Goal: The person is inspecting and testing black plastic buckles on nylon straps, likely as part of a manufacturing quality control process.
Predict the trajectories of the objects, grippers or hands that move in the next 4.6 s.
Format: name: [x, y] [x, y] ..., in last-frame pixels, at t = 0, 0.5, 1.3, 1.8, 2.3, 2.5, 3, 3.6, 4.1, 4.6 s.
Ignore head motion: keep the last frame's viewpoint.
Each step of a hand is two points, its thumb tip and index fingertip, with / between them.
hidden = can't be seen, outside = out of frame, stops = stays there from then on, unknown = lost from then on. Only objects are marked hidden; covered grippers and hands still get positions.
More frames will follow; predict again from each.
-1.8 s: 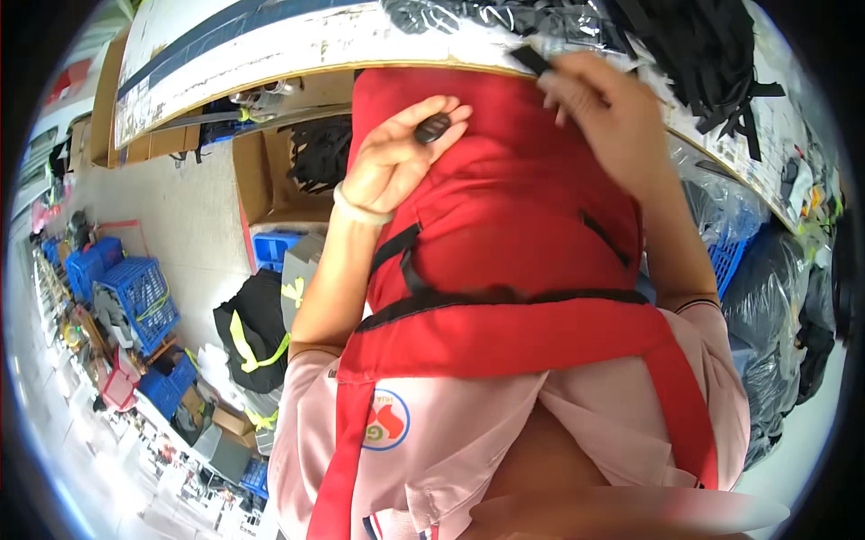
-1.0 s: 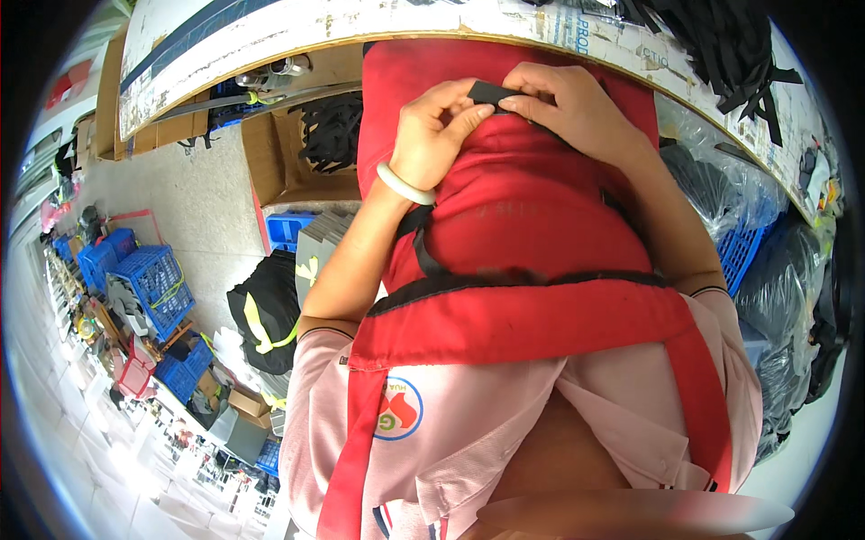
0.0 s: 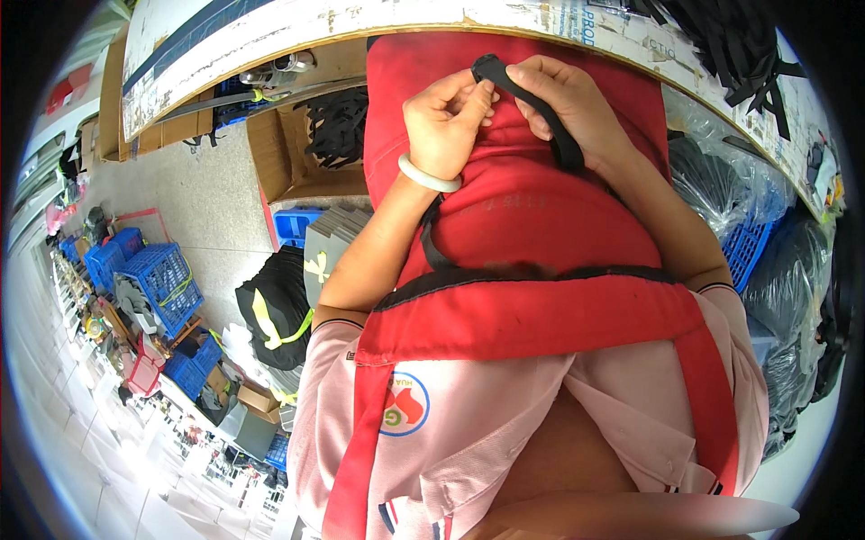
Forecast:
black nylon strap: [543, 112] [537, 108] [503, 88] [326, 98] hidden hidden hidden hidden hidden hidden
black plastic buckle: [485, 67] [495, 88] [492, 80] hidden hidden hidden hidden hidden hidden hidden
handful of black plastic buckles: hidden hidden hidden hidden hidden hidden outside outside [509, 98] [532, 101]
left hand: [491, 87]/[492, 77] [492, 96]/[496, 84] [486, 86]/[488, 70] [275, 162]/[266, 147] outside outside outside outside [517, 54]/[549, 84] [546, 69]/[557, 86]
right hand: [519, 71]/[515, 89] [517, 71]/[501, 79] [519, 75]/[522, 98] [512, 73]/[509, 83] [501, 108]/[503, 112] [507, 102]/[508, 106] [504, 103]/[505, 104] outside [570, 61]/[560, 53] [661, 23]/[666, 11]

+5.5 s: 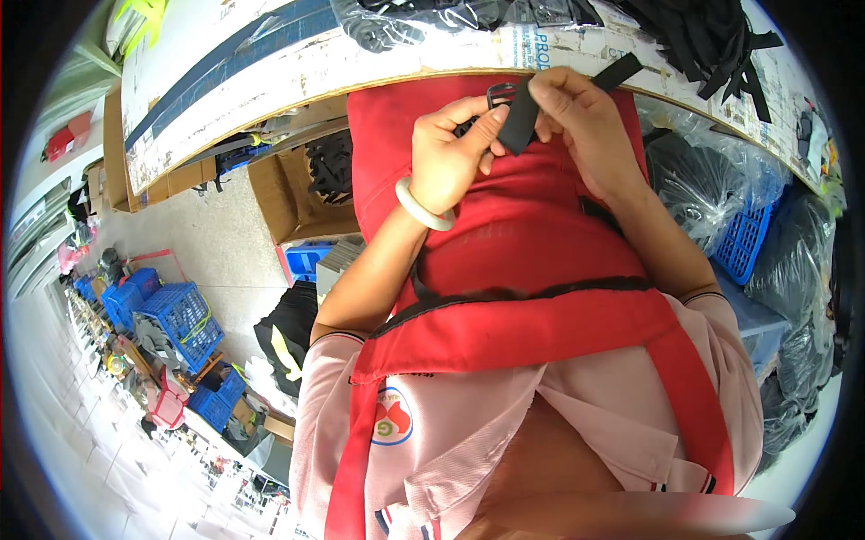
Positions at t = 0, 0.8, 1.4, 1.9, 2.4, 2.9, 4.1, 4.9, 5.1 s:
handful of black plastic buckles: [469, 126] [451, 124] [454, 135] [456, 144] [451, 129] [291, 231] [463, 164] [472, 164] [467, 155]
black nylon strap: [527, 108] [523, 110] [516, 89] [523, 71] [513, 82] [378, 155] hidden hidden hidden
black nylon strap: hidden hidden hidden hidden hidden hidden hidden outside [605, 23]
left hand: [498, 111]/[508, 106] [483, 108]/[489, 104] [482, 114]/[482, 97] [471, 107]/[482, 102] [481, 110]/[481, 93] [295, 203]/[298, 190] [468, 125]/[482, 143] [483, 126]/[496, 141] [479, 122]/[488, 135]
right hand: [537, 94]/[526, 96] [513, 119]/[508, 135] [511, 94]/[499, 104] [502, 114]/[496, 103] [509, 102]/[510, 99] [489, 103]/[486, 111] [647, 43]/[647, 29] [622, 5]/[625, 2] [609, 41]/[608, 18]

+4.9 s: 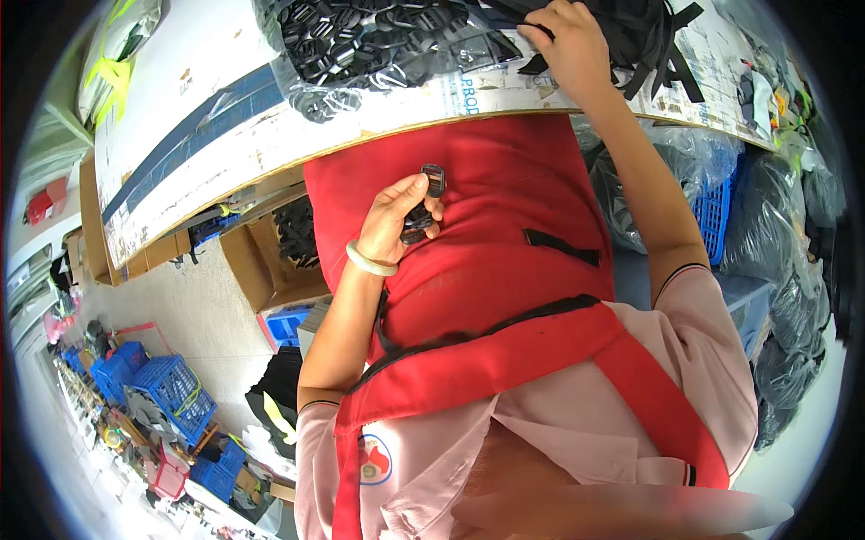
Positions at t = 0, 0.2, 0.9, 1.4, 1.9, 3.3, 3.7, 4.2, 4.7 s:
handful of black plastic buckles: [418, 216] [412, 209] [396, 191] [397, 191] [386, 189] [394, 210] [386, 193] [272, 313] [375, 229]
black nylon strap: [520, 23] [508, 56] [470, 185] [474, 178] [469, 185] [428, 173] [426, 173] [352, 243] hidden
left hand: [422, 179]/[437, 190] [418, 176]/[428, 186] [420, 167]/[419, 155] [421, 168]/[415, 155] [411, 168]/[410, 157] [399, 167]/[408, 163] [414, 174]/[411, 158] [270, 284]/[271, 272] [378, 212]/[374, 176]
right hand: [530, 29]/[532, 25] [515, 73]/[511, 51] [441, 154]/[439, 173] [438, 146]/[438, 167] [435, 159]/[431, 174] [431, 166]/[427, 161] [430, 156]/[432, 150] [412, 144]/[412, 153] [382, 203]/[385, 206]

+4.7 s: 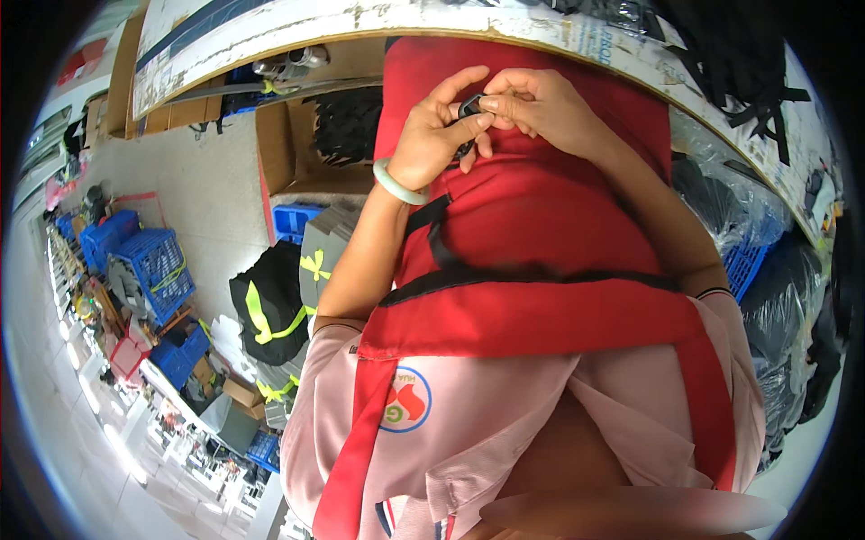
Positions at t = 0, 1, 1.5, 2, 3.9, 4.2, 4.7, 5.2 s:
handful of black plastic buckles: [466, 128] [493, 134] [493, 136] [506, 129] [509, 136] [510, 137] [495, 109] [491, 114]
black nylon strap: hidden [675, 55] [664, 51] [666, 66] [638, 62] [647, 66] [560, 140] [562, 125]
left hand: [481, 111]/[485, 78] [508, 98]/[517, 115] [506, 101]/[517, 116] [527, 93]/[538, 106] [529, 100]/[538, 113] [534, 102]/[543, 112] [522, 93]/[531, 87] [528, 101]/[528, 86]
right hand: [489, 103]/[486, 110] [674, 66]/[678, 56] [655, 56]/[672, 46] [669, 56]/[666, 46] [635, 69]/[644, 56] [652, 56]/[654, 44] [557, 106]/[543, 110] [563, 80]/[543, 88]

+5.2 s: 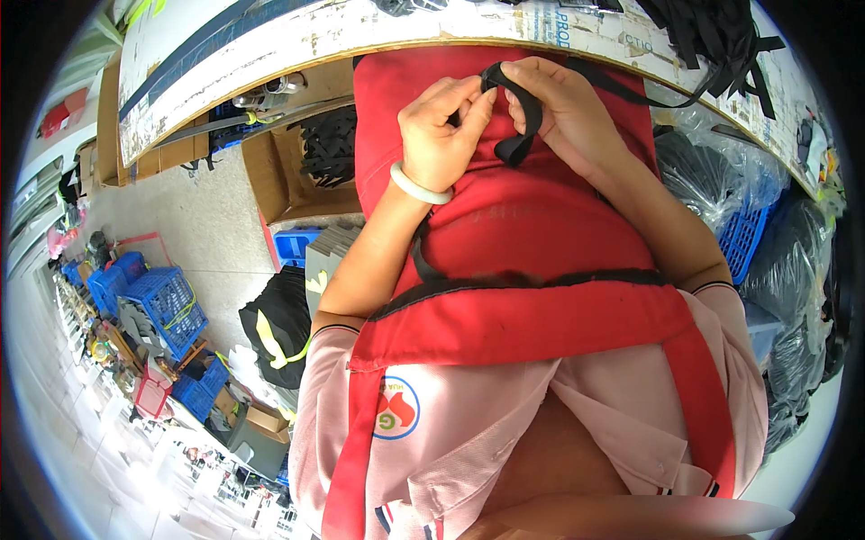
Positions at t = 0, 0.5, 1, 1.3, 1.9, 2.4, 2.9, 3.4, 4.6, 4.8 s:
handful of black plastic buckles: [454, 117] [458, 124] [451, 100] [441, 135] [365, 127] hidden hidden hidden hidden hidden
black nylon strap: [527, 116] [513, 109] [500, 87] [488, 110] hidden hidden hidden hidden hidden hidden
black nylon strap: [642, 99] [642, 99] [642, 99] [642, 99] [672, 107] [531, 131] [534, 129] [531, 132] [478, 91] [476, 94]
left hand: [490, 98]/[486, 83] [475, 75]/[486, 78] [484, 85]/[484, 72] [463, 120]/[470, 106] [374, 131]/[364, 104] [476, 104]/[473, 89] [475, 95]/[474, 93] [469, 87]/[471, 85] [462, 85]/[476, 90] [462, 82]/[470, 81]
right hand: [518, 70]/[501, 82] [510, 81]/[501, 69] [505, 69]/[502, 67] [501, 86]/[496, 100] [590, 85]/[587, 66] [485, 102]/[488, 109] [500, 91]/[502, 111] [497, 92]/[502, 115] [494, 87]/[491, 81] [503, 87]/[513, 97]

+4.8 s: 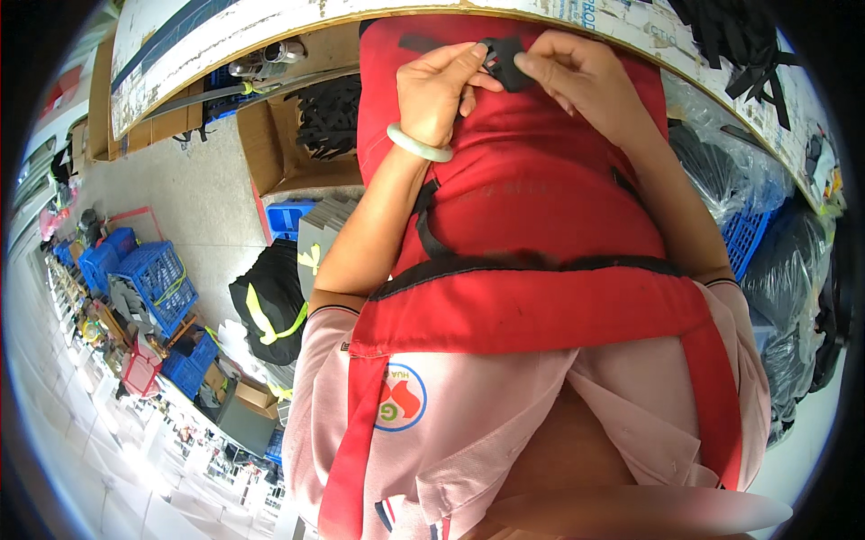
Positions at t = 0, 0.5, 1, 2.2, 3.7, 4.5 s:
handful of black plastic buckles: hidden hidden [272, 178] [515, 82] [517, 66] [509, 49]
black nylon strap: hidden hidden hidden [699, 32] [528, 56] [526, 68]
left hand: [482, 52]/[490, 52] [482, 69]/[488, 62] [258, 165]/[260, 155] [511, 82]/[518, 76] [510, 70]/[517, 56] [506, 53]/[507, 39]
right hand: [527, 61]/[536, 72] [513, 58]/[513, 76] [518, 75]/[516, 80] [698, 66]/[697, 50] [547, 53]/[528, 61] [539, 62]/[545, 58]

